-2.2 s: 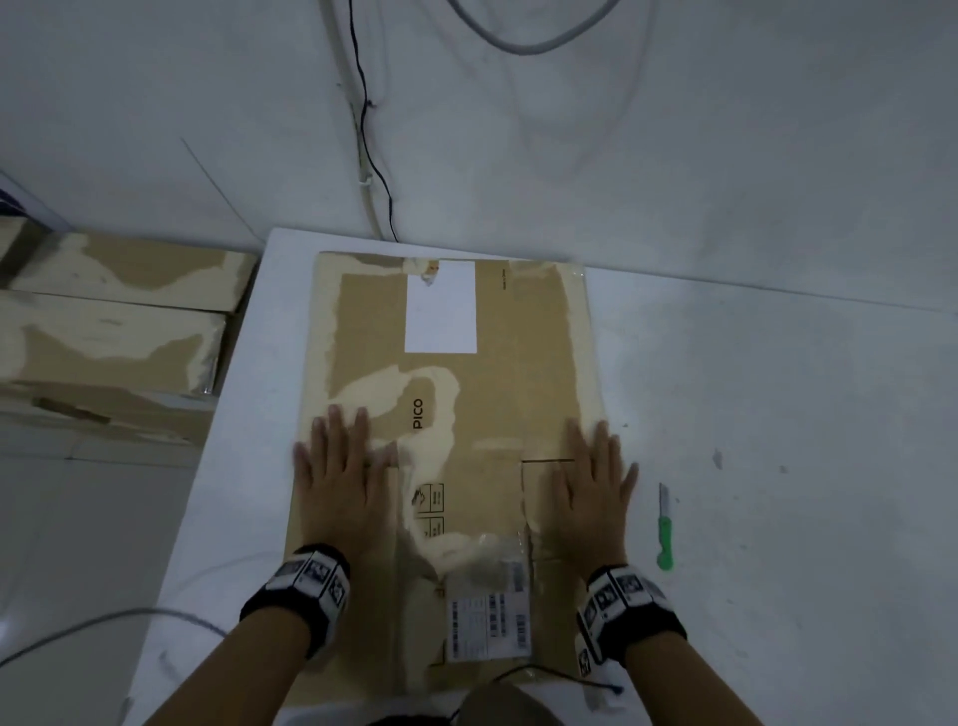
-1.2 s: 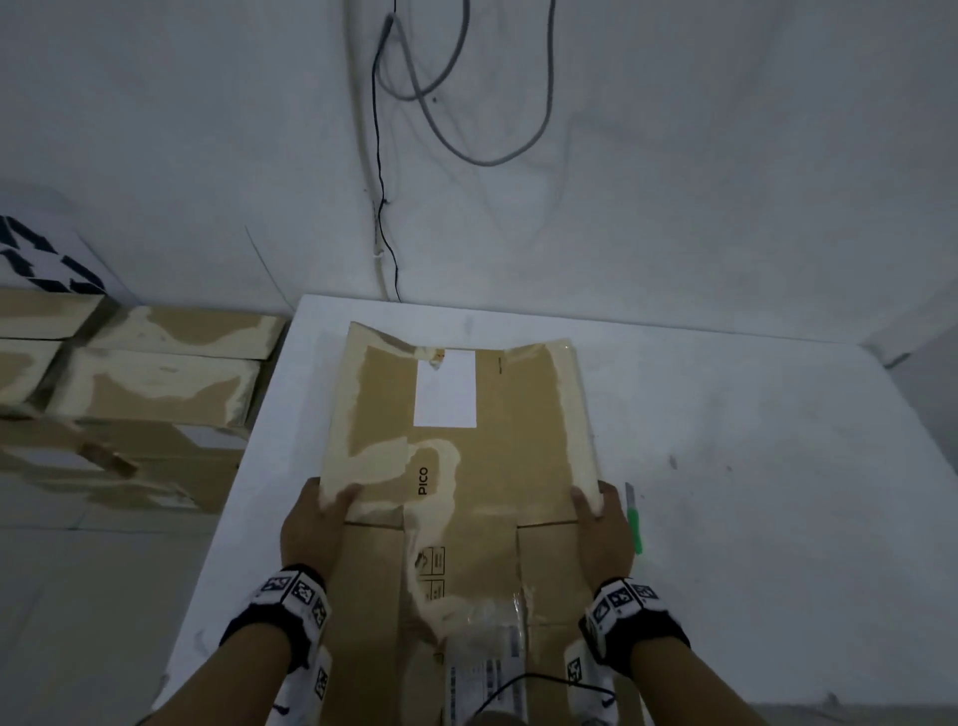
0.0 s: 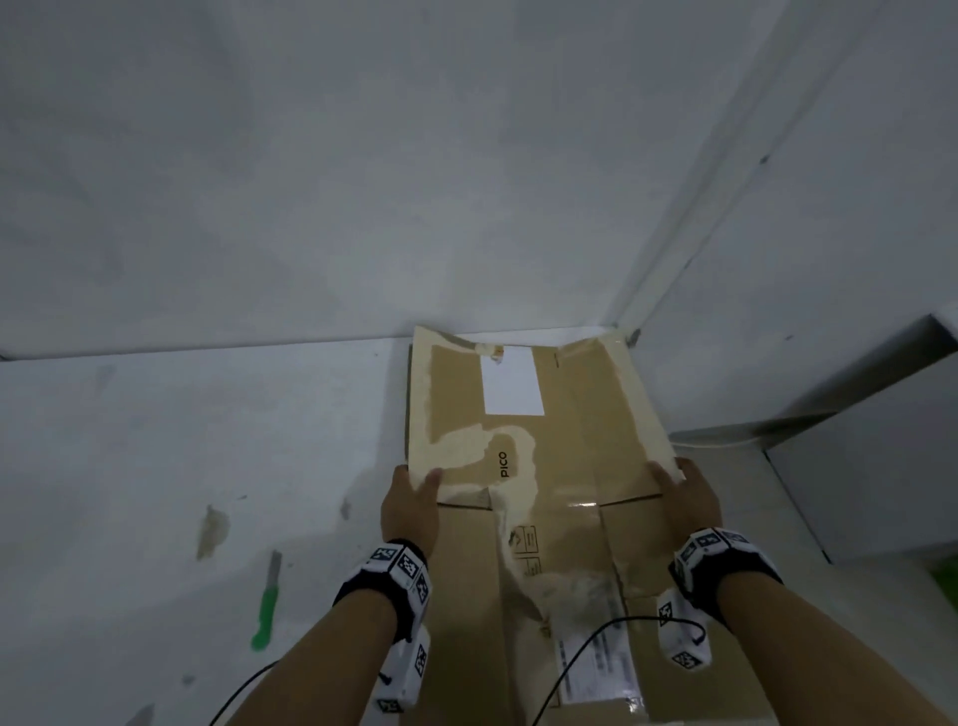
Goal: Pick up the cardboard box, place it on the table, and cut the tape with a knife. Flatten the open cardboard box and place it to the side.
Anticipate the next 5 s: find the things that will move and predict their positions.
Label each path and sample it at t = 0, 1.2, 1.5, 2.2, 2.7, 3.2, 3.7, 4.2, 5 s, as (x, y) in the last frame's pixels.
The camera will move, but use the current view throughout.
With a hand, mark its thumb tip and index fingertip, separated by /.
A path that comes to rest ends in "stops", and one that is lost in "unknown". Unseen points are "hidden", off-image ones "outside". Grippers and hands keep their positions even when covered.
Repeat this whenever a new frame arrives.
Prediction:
flattened cardboard box with shipping label: (545, 506) (461, 511) stops

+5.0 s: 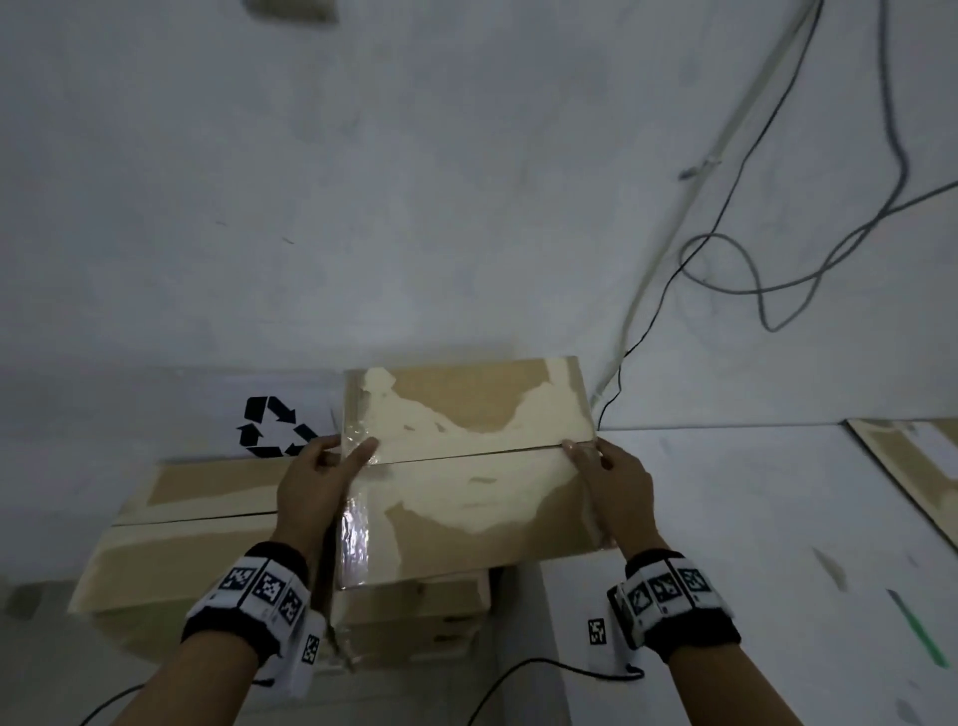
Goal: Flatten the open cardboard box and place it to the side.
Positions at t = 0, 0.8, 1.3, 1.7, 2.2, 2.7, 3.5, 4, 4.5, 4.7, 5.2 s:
taped PICO cardboard box: (469, 467) (802, 508) (780, 555) (785, 579) (804, 586) (824, 591) (806, 588) stops
green utility knife: (916, 626) (916, 626) (916, 626) (905, 618) (890, 621) (850, 478) (724, 487) (740, 502) (773, 541) (808, 569) (838, 588)
left hand: (375, 442)/(352, 445) (722, 507)/(677, 521) (685, 578)/(671, 552) (678, 555)/(676, 551) (760, 556)/(675, 564) (758, 540)/(727, 494) (774, 542)/(733, 504) (787, 545)/(731, 507) (770, 543)/(730, 508) (762, 544)/(728, 507) (881, 606)/(810, 561)
right hand: (572, 441)/(576, 467) outside/(930, 556) (930, 622)/(926, 619) (917, 626)/(899, 624) (920, 630)/(905, 615) (871, 473)/(868, 490) (739, 491)/(731, 495) (766, 506)/(753, 513) (816, 544)/(792, 543) (861, 576)/(836, 577) (890, 597)/(881, 611)

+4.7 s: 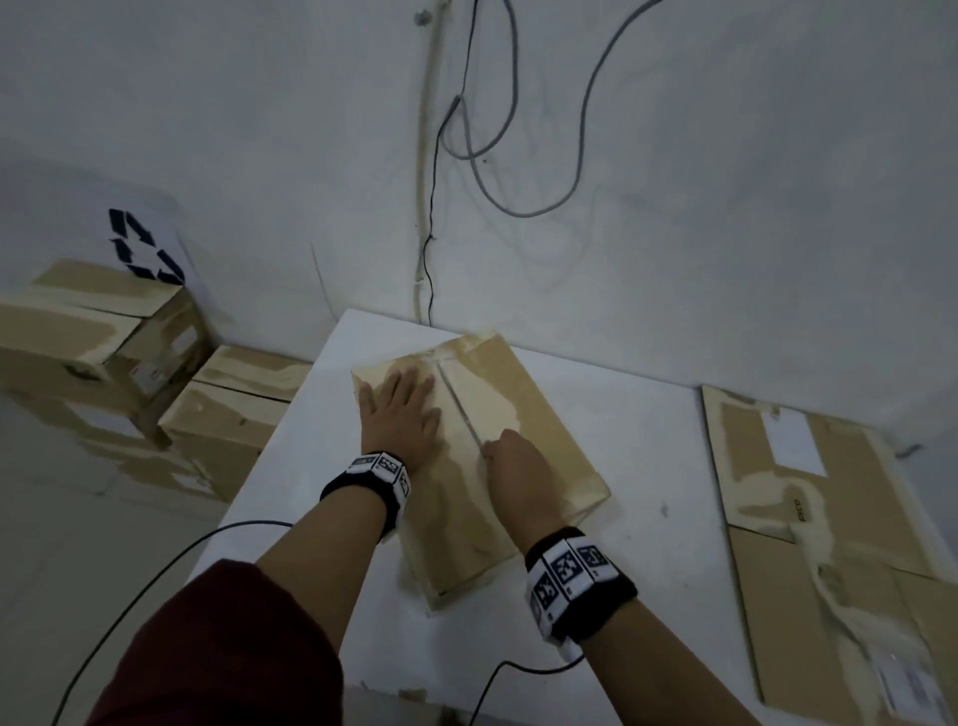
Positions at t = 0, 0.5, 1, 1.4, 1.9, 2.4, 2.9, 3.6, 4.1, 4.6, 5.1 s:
taped PICO cardboard box: (476, 461) (476, 461) (476, 461) (476, 461) (476, 461) (476, 461) (476, 461) (476, 461) (443, 461) (453, 471) (453, 471)
green utility knife: (486, 451) (497, 473) (534, 534) (556, 531) (579, 541) (601, 541) (571, 532) (584, 554) (576, 539) stops
left hand: (434, 408)/(429, 375) (474, 465)/(475, 436) (486, 477)/(490, 470) (507, 570)/(525, 498) (509, 578)/(533, 510) (509, 576)/(535, 510) (511, 577)/(538, 511) (503, 582)/(537, 521) (501, 578)/(529, 515) (502, 586)/(535, 522) (503, 577)/(538, 519)
right hand: (498, 452)/(489, 454) (509, 473)/(502, 486) (551, 549)/(530, 536) (573, 539)/(551, 529) (570, 538)/(554, 534) (592, 530)/(582, 529) (568, 538)/(557, 537) (573, 549)/(571, 553) (568, 533)/(561, 536) stops

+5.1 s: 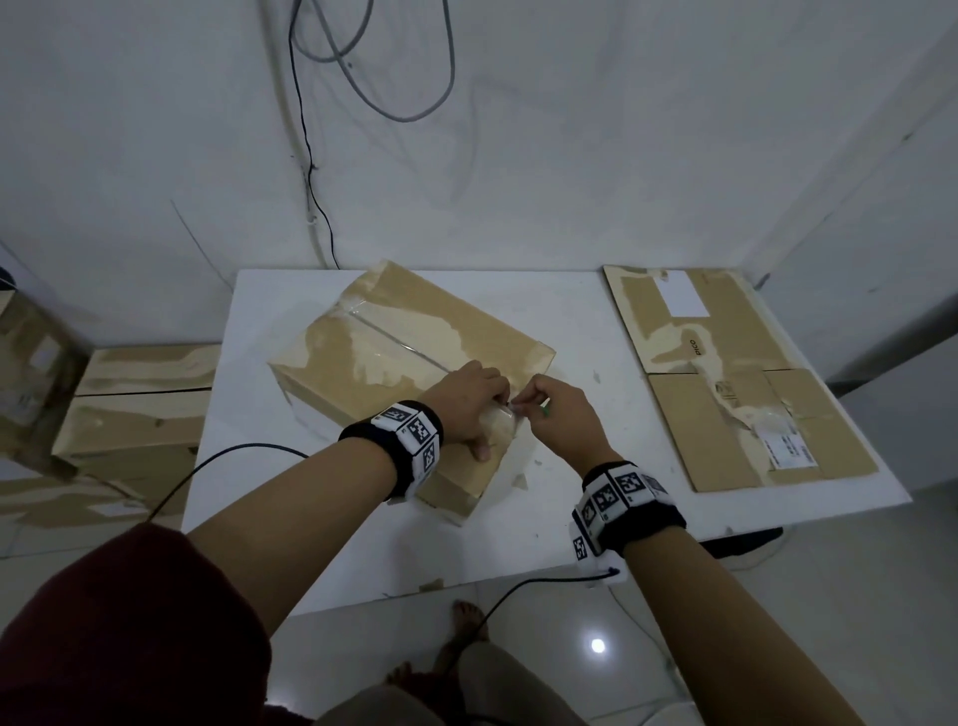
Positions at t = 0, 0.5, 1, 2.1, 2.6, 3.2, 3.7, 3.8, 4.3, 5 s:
taped PICO cardboard box: (412, 380) (412, 380) (412, 380) (454, 381) (470, 377) (481, 376) (491, 379) stops
green utility knife: (533, 404) (545, 424) (539, 423) (563, 407) (558, 403) (555, 407) (562, 413) (563, 409) (562, 444) (552, 435)
left hand: (485, 459)/(500, 404) (485, 466)/(505, 409) (487, 468)/(509, 413) (478, 445)/(512, 427) (506, 436)/(504, 425) (522, 421)/(507, 431) (533, 409)/(447, 392) (533, 409)/(448, 392) (539, 408)/(467, 382) (538, 408)/(481, 381)
right hand: (526, 409)/(518, 410) (533, 423)/(531, 425) (536, 424)/(530, 422) (562, 398)/(558, 393) (553, 395)/(553, 395) (545, 396)/(547, 400) (548, 409)/(548, 406) (557, 408)/(553, 403) (543, 443)/(543, 446) (544, 431)/(539, 435)

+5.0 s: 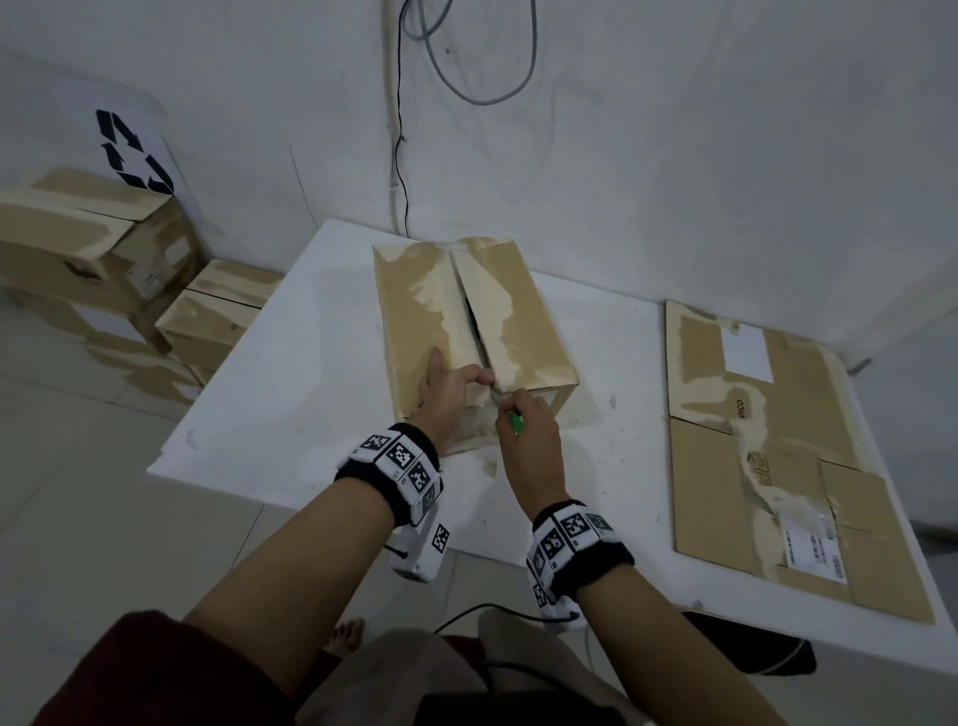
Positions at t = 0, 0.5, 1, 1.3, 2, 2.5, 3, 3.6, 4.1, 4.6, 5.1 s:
taped PICO cardboard box: (472, 338) (472, 337) (457, 373) (455, 378) (434, 391) (434, 389) (441, 392) (453, 348) (450, 363) (451, 354) (445, 355)
green utility knife: (513, 419) (591, 417) (589, 361) (584, 374) (557, 373) (559, 365) (578, 388) (597, 390) (582, 371) (592, 359) (598, 334)
left hand: (494, 378)/(468, 350) (513, 373)/(488, 377) (387, 354)/(379, 346) (450, 375)/(395, 349) (512, 441)/(495, 376) (512, 442)/(501, 376) (526, 446)/(518, 384) (508, 384)/(502, 344) (516, 459)/(500, 400) (542, 366)/(510, 356) (546, 319)/(539, 323)
right hand: (508, 413)/(501, 414) (579, 406)/(586, 405) (580, 354)/(580, 356) (580, 373)/(582, 377) (543, 379)/(539, 373) (553, 374)/(540, 380) (565, 400)/(561, 396) (593, 389)/(588, 379) (576, 364)/(568, 365) (578, 352)/(581, 358) (592, 329)/(589, 342)

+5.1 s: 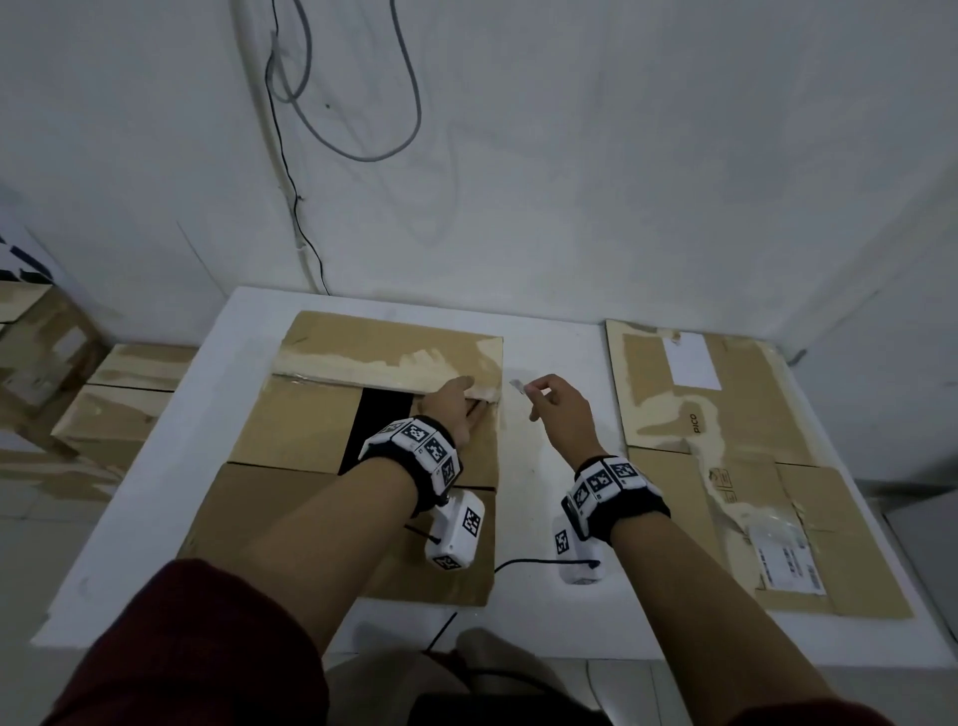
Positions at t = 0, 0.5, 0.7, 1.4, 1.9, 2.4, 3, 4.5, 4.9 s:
taped PICO cardboard box: (374, 437) (374, 437) (371, 437) (375, 425) (385, 413) (391, 419) (387, 414) (326, 397) (323, 414)
green utility knife: (531, 395) (513, 397) (509, 397) (509, 411) (518, 496) (518, 496) (518, 496) hidden hidden
left hand: (477, 380)/(472, 382) (476, 385)/(480, 391) (473, 387)/(468, 388) (474, 366)/(468, 365) (419, 305)/(415, 311) (396, 369)/(358, 302) (285, 295)/(293, 283) (235, 403)/(272, 464) (148, 326)/(202, 330)
right hand: (527, 384)/(527, 396) (512, 390)/(515, 409) (511, 392)/(517, 407) (515, 408)/(517, 425) (550, 473)/(551, 466) (417, 352)/(469, 319) (517, 309)/(498, 322) (349, 395)/(373, 389) (371, 392)/(396, 395)

